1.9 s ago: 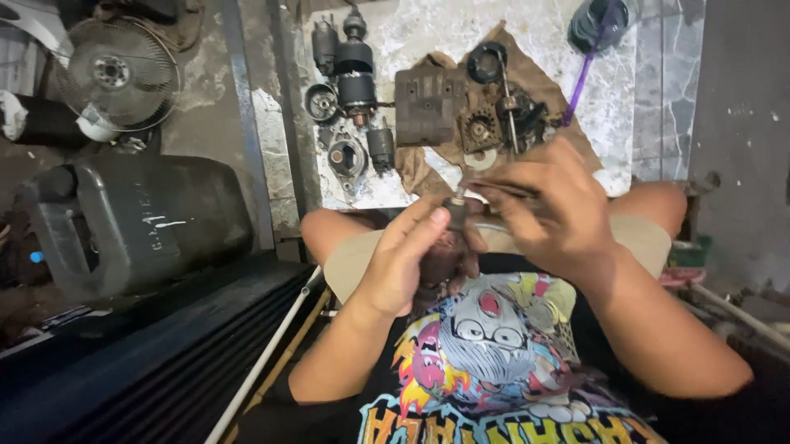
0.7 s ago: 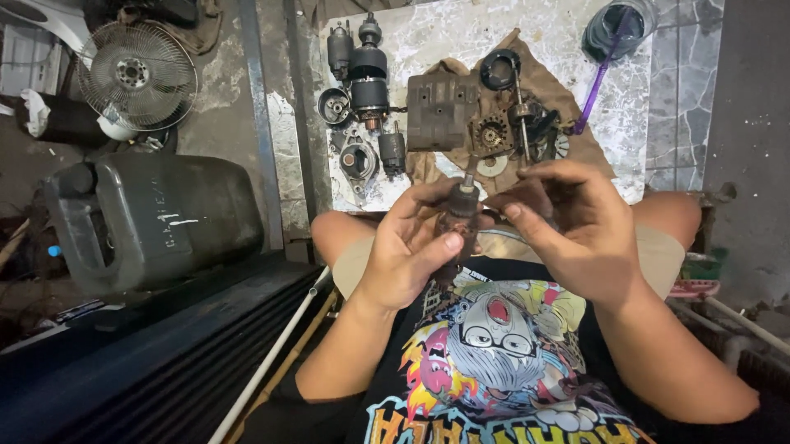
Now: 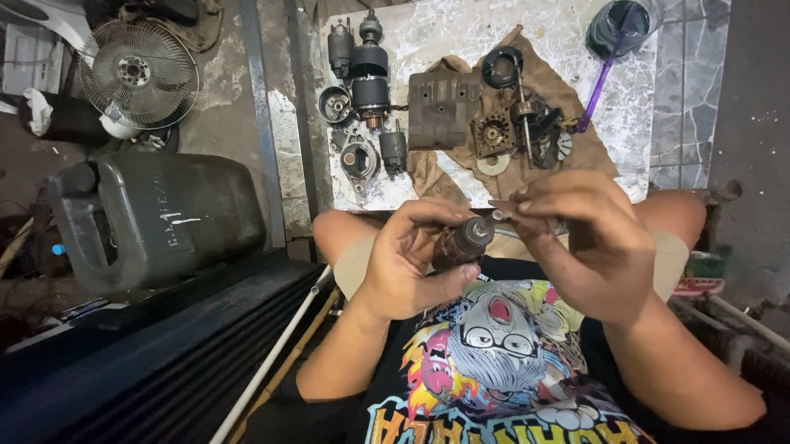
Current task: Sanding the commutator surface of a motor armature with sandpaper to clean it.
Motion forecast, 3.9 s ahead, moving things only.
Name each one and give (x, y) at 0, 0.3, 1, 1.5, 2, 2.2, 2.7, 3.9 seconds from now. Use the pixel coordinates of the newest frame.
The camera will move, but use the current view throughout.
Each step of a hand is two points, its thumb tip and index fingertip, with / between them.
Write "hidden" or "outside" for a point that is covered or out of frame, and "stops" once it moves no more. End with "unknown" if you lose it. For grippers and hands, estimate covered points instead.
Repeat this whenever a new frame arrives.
small copper-wound motor armature: (459, 242) (463, 242) (459, 238) (464, 217) (380, 251) (381, 250) (404, 240) (423, 192)
reddish-brown piece of sandpaper: (506, 207) (498, 217) (502, 235) (558, 183) (549, 154) (563, 159) (538, 165) (538, 165)
left hand: (469, 275)/(454, 222) (473, 278)/(459, 224) (476, 264)/(456, 221) (461, 248)/(455, 186) (372, 228)/(363, 219) (375, 225)/(367, 216) (397, 220)/(391, 212) (428, 186)/(407, 170)
right hand: (525, 233)/(532, 209) (503, 240)/(515, 224) (515, 232)/(507, 217) (552, 199)/(571, 155) (550, 167)/(562, 140) (561, 172)/(574, 150) (507, 200)/(508, 188) (498, 190)/(502, 189)

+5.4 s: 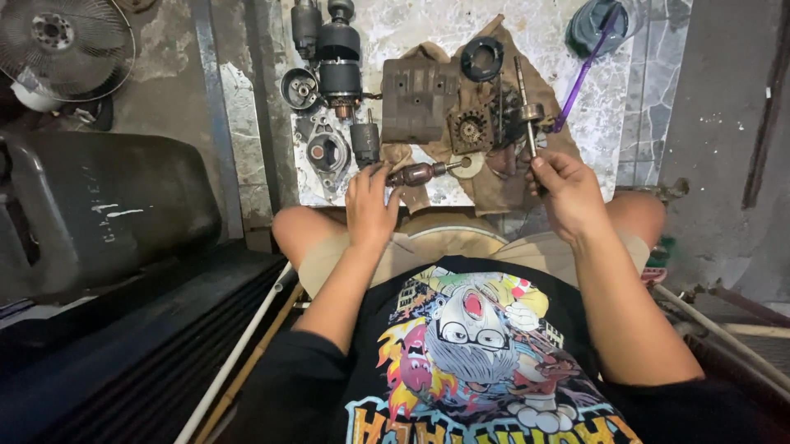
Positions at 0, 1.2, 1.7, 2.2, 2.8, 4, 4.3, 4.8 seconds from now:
steel shaft with round bearing: (528, 113) (436, 254) (410, 225) (346, 249) (402, 262) (444, 271) (448, 277) (460, 255)
reddish-brown piece of sandpaper: (506, 162) (506, 162) (506, 162) (510, 165) (533, 165) (466, 280) (474, 271) (534, 262)
left hand: (399, 190)/(388, 169) (457, 287)/(432, 221) (425, 257)/(402, 207) (328, 249)/(353, 241) (377, 238)/(431, 231) (404, 234)/(460, 244) (412, 241)/(463, 252) (430, 233)/(464, 220)
right hand: (538, 159)/(532, 158) (437, 251)/(436, 257) (444, 252)/(437, 223) (522, 175)/(525, 168) (537, 166)/(548, 162) (473, 298)/(464, 287) (488, 303)/(488, 279) (534, 243)/(537, 245)

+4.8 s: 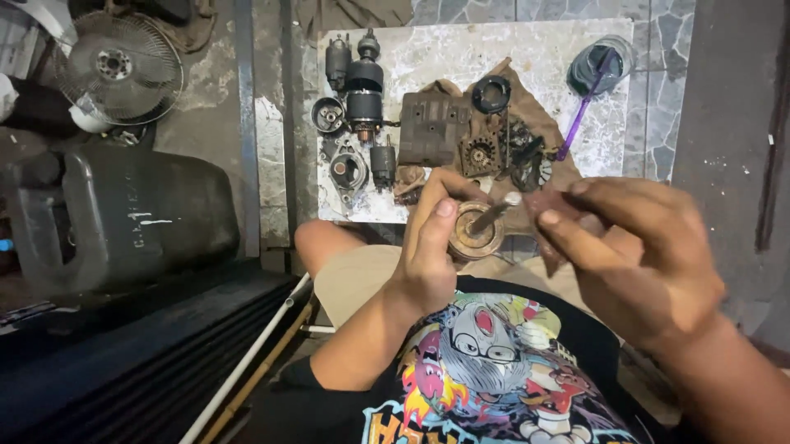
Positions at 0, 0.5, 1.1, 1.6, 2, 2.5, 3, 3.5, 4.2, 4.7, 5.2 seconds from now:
steel shaft with round bearing: (476, 228) (503, 209) (480, 245) (479, 252) (476, 253) (475, 253) (478, 250) (476, 246) (479, 222) (484, 207) (502, 229)
reddish-brown piece of sandpaper: (547, 222) (516, 240) (498, 261) (500, 247) (499, 258) (500, 245) (489, 271) (485, 276) (496, 242) (544, 215) (517, 241)
left hand: (449, 206)/(480, 199) (461, 214)/(511, 175) (460, 210)/(493, 222) (452, 206)/(499, 231) (449, 207)/(498, 242) (449, 205)/(500, 238) (449, 203)/(498, 231) (443, 205)/(497, 222) (445, 199)/(496, 199) (443, 199)/(490, 177) (485, 274)/(496, 191)
right hand: (546, 218)/(548, 216) (528, 227)/(522, 224) (501, 274)/(496, 257) (523, 264)/(522, 254) (503, 275)/(505, 252) (516, 255)/(518, 235) (491, 279)/(485, 277) (498, 284)/(486, 274) (525, 242)/(499, 242) (567, 216)/(558, 203) (521, 266)/(525, 254)

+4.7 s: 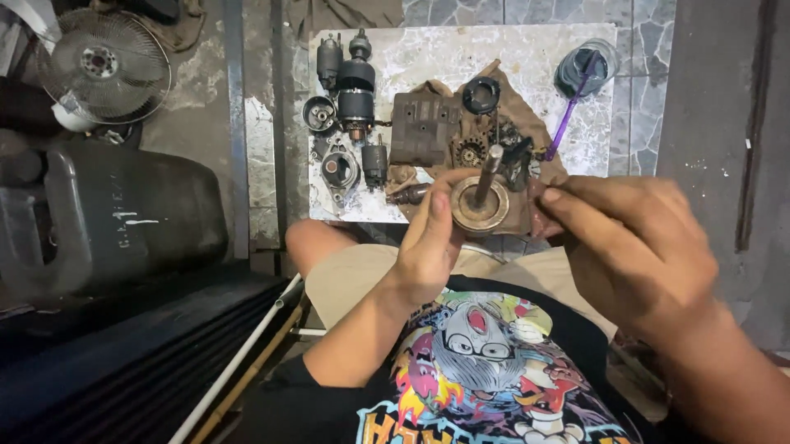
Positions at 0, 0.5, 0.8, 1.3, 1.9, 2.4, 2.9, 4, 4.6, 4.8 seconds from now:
steel shaft with round bearing: (480, 203) (499, 224) (496, 226) (497, 227) (495, 230) (494, 233) (491, 230) stops
reddish-brown piece of sandpaper: (541, 210) (513, 236) (515, 233) (526, 215) (533, 218) (521, 242) (526, 213) (496, 250) (495, 251) (530, 206)
left hand: (441, 195)/(486, 174) (483, 269)/(492, 188) (455, 238)/(504, 188) (478, 263)/(510, 187) (471, 260)/(506, 193) (460, 263)/(510, 198) (457, 261)/(507, 196) (457, 261)/(504, 195) stops
right hand: (562, 212)/(554, 198) (517, 261)/(521, 249) (519, 260)/(512, 243) (515, 254)/(507, 238) (521, 247)/(525, 242) (526, 250)/(519, 243) (528, 235)/(528, 236) (503, 282)/(502, 254) (514, 259)/(505, 247) (518, 235)/(527, 234)

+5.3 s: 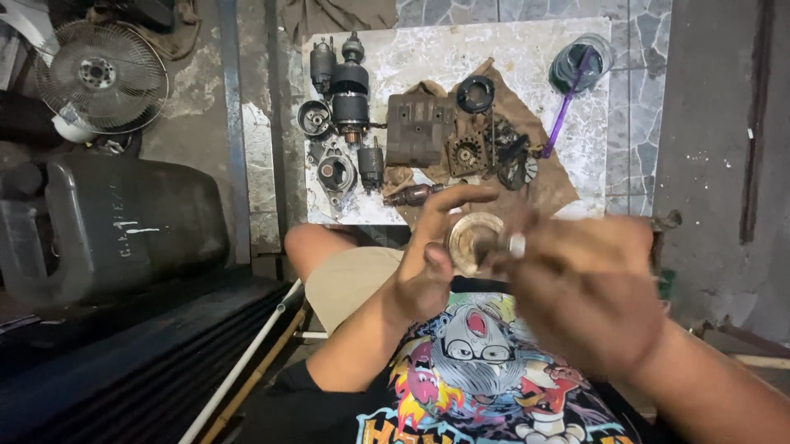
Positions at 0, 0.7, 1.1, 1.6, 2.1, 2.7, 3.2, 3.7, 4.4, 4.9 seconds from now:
steel shaft with round bearing: (479, 244) (470, 250) (462, 248) (467, 252) (475, 237) (494, 225) (473, 247) (470, 251) (470, 257) (469, 268)
reddish-brown piece of sandpaper: (504, 247) (503, 237) (494, 234) (499, 235) (500, 241) (494, 251) (503, 231) (497, 241) (495, 245) (497, 259)
left hand: (434, 255)/(485, 190) (431, 217)/(473, 217) (430, 210)/(471, 221) (442, 211)/(478, 232) (439, 208)/(483, 213) (494, 254)/(501, 178) (439, 212)/(482, 226) (440, 209)/(480, 239) (447, 210)/(479, 250) (451, 217)/(481, 257)
right hand: (505, 273)/(501, 259) (502, 268)/(498, 258) (499, 273)/(488, 264) (510, 260)/(506, 259) (506, 250)/(503, 244) (508, 256)/(504, 253) (507, 257)/(506, 250) (504, 276)/(500, 270) (509, 285)/(505, 276) (501, 299)/(496, 274)

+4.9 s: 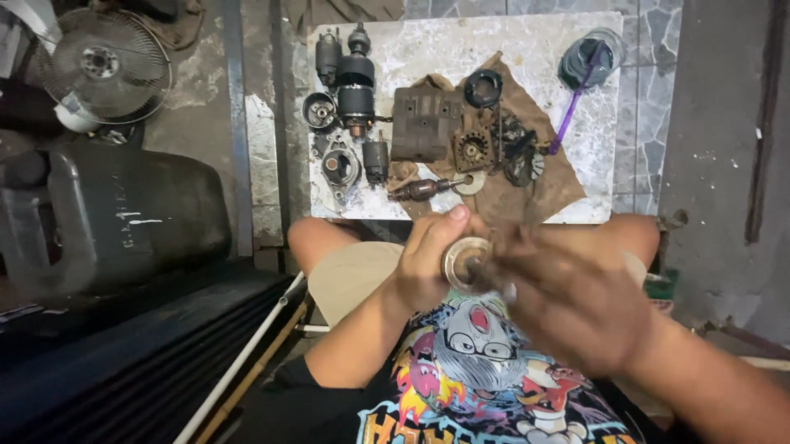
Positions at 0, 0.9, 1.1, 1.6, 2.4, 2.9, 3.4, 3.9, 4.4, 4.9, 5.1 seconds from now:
steel shaft with round bearing: (473, 265) (465, 247) (468, 247) (468, 252) (468, 258) (425, 249) (429, 239) (454, 245) (460, 250) stops
reddish-brown piece of sandpaper: (501, 257) (489, 244) (493, 244) (484, 268) (487, 260) (700, 148) (554, 190) (493, 225) (493, 229) (484, 233) (482, 238)
left hand: (456, 213)/(485, 254) (422, 212)/(481, 225) (429, 205)/(486, 234) (439, 206)/(491, 240) (453, 208)/(482, 258) (396, 209)/(437, 221) (387, 204)/(454, 215) (423, 198)/(475, 233) (432, 201)/(479, 238) (437, 203)/(475, 241) (440, 206)/(483, 235)
right hand: (505, 296)/(500, 271) (493, 267)/(488, 251) (500, 289)/(491, 261) (492, 306)/(481, 282) (514, 300)/(480, 274) (710, 182)/(712, 158) (562, 221)/(560, 221) (494, 262)/(491, 261) (499, 256)/(488, 248) (493, 268)/(482, 248) (496, 290)/(493, 280)

